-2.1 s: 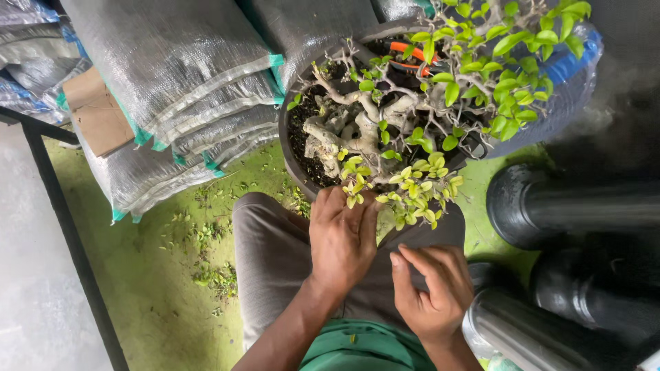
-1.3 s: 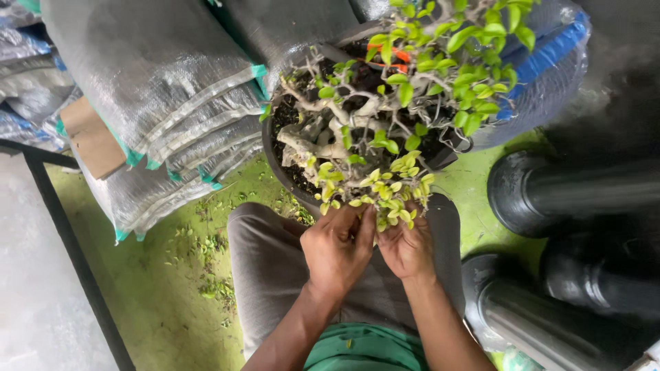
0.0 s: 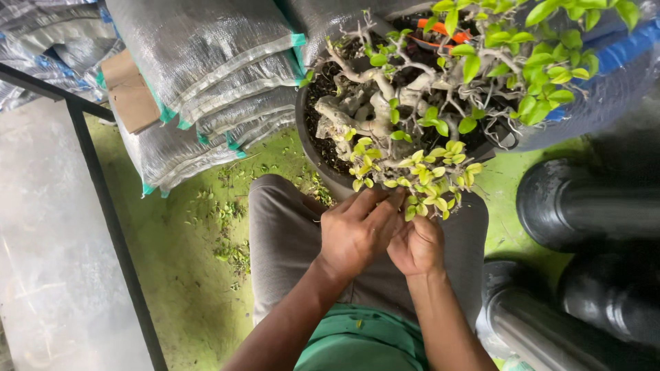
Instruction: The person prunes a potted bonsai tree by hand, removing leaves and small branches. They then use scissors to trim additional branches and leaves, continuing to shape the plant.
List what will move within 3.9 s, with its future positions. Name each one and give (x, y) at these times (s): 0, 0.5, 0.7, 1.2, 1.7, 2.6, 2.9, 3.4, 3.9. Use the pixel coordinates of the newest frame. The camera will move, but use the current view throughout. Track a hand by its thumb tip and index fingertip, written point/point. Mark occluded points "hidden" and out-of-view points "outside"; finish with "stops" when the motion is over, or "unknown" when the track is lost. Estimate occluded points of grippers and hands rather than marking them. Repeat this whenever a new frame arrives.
thin bonsai training wire: hidden hidden hidden hidden hidden (401, 255) (393, 259) (382, 255) (385, 238)
left hand: (397, 205)/(405, 195) (404, 202)/(403, 193) (399, 203)/(404, 192) (396, 201)/(401, 192) (403, 195)/(400, 192) (406, 193)/(401, 204) (407, 192)/(404, 203) (401, 201)/(395, 199) (404, 195)/(408, 195)
right hand: (408, 211)/(408, 194) (407, 218)/(410, 200) (407, 217)/(411, 198) (405, 219)/(410, 198) (406, 231)/(417, 217) (402, 243)/(405, 230) (394, 241)/(396, 228) (387, 248)/(391, 234) (381, 253)/(387, 225)

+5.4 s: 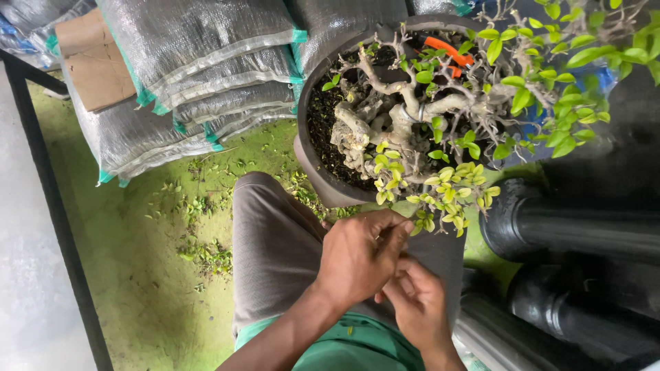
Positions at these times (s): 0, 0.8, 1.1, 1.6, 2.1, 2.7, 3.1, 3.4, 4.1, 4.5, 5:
left hand: (409, 224)/(402, 240) (393, 225)/(385, 218) (387, 214)/(381, 216) (378, 201)/(354, 221) (362, 192)/(363, 199) (383, 205)/(388, 209) (428, 224)/(426, 227) (437, 224)/(432, 230) (442, 224)/(430, 234) (437, 222)/(428, 232) (429, 218)/(426, 227)
right hand: (380, 277)/(379, 274) (417, 254)/(438, 232) (411, 255)/(428, 226) (404, 256)/(427, 228) (369, 233)/(366, 217) (400, 215)/(405, 224) (448, 226)/(437, 216) (460, 222)/(458, 216) (456, 225)/(474, 225) (462, 215)/(466, 202) (465, 214)/(468, 201)

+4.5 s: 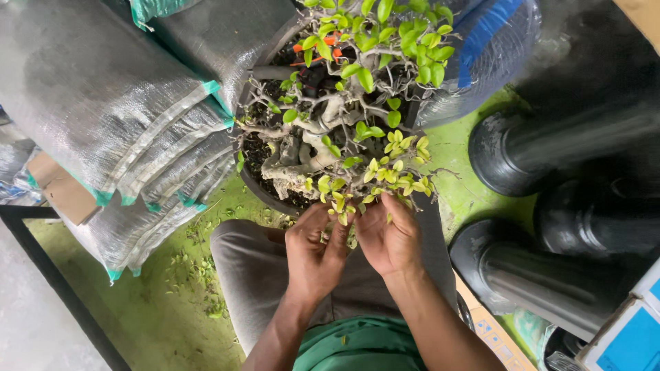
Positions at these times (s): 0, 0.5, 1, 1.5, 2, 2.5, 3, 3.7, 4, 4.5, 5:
thin bonsai training wire: hidden hidden hidden (302, 219) (321, 216) (316, 210) (318, 208) (305, 204) (295, 202) (277, 211) (274, 208)
left hand: (347, 214)/(347, 225) (336, 214)/(339, 222) (299, 213)/(304, 216) (295, 218)/(297, 218) (311, 218)/(314, 218) (300, 214)/(305, 218) (296, 213)/(296, 215) (283, 206)/(280, 208) (276, 204)/(276, 204) (267, 219)/(261, 214) (255, 206)/(256, 205)
right hand: (380, 194)/(376, 182) (381, 192)/(376, 180) (365, 199)/(360, 184) (363, 198)/(358, 179) (384, 198)/(380, 178) (377, 204)/(375, 184) (328, 220)/(321, 214) (323, 208)/(319, 206) (318, 203)/(315, 202) (312, 201)/(310, 204) (315, 228)/(315, 220)

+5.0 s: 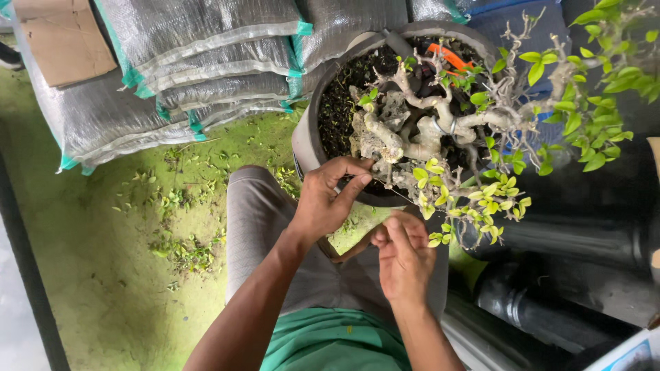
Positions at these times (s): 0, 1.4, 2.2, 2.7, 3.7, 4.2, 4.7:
thin bonsai training wire: (390, 188) (393, 188) (392, 197) (414, 203) (366, 189) (358, 177) (415, 212)
left hand: (370, 176)/(371, 177) (368, 171)/(368, 171) (381, 190)/(383, 191) (404, 203)/(403, 202) (351, 200)/(353, 176) (350, 176)/(357, 156) (404, 212)/(403, 189)
right hand: (391, 220)/(394, 213) (446, 230)/(451, 207) (391, 217)/(401, 200) (433, 204)/(427, 207) (398, 194)/(394, 197) (384, 186)/(381, 186) (435, 211)/(434, 212)

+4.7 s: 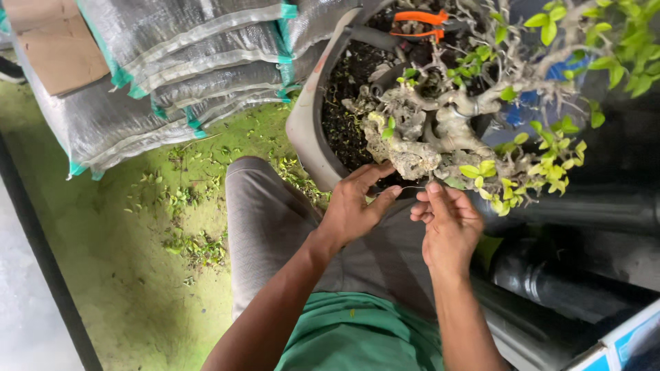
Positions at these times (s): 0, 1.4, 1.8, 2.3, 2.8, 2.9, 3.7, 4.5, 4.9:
thin bonsai training wire: (409, 188) (427, 191) (430, 192) (439, 190) (438, 185) (438, 184) (431, 181) stops
left hand: (397, 188)/(394, 165) (406, 193)/(400, 174) (406, 189)/(403, 176) (409, 192)/(405, 180) (415, 184)/(404, 184) (411, 186)/(399, 182) (407, 183)/(394, 183) (404, 176)/(400, 168) (402, 175)/(398, 170)
right hand: (432, 185)/(431, 186) (442, 198)/(445, 204) (449, 203)/(451, 210) (453, 201)/(454, 201) (459, 204)/(451, 194) (459, 198)/(451, 190) (453, 195)/(446, 193) (453, 182)/(441, 197) (450, 183)/(440, 198)

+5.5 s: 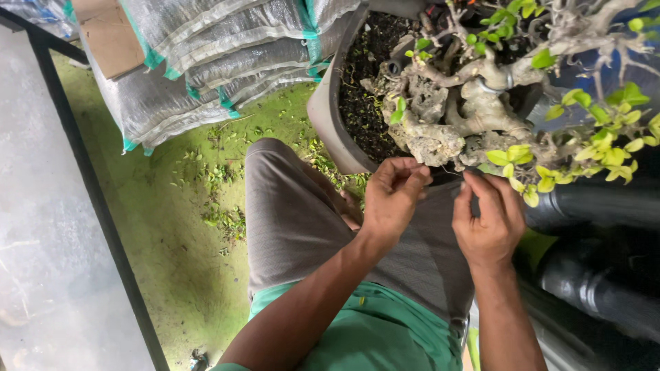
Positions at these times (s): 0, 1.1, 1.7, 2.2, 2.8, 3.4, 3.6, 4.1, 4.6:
thin bonsai training wire: (451, 172) (456, 184) (449, 186) (450, 183) (451, 186) (456, 179) (450, 176) (446, 167) (443, 169)
left hand: (426, 170)/(420, 167) (449, 180)/(444, 180) (433, 172)/(440, 174) (438, 176)/(439, 177) (428, 172)/(419, 171) (433, 171)/(422, 165) (428, 169)/(419, 162) (424, 164)/(421, 172) (434, 163)/(431, 169)
right hand: (472, 178)/(464, 174) (461, 191)/(466, 189) (457, 198)/(464, 204) (467, 190)/(476, 203) (478, 184)/(483, 208) (471, 184)/(474, 204) (463, 185)/(467, 201) (455, 179)/(467, 188) (449, 178)/(460, 185)

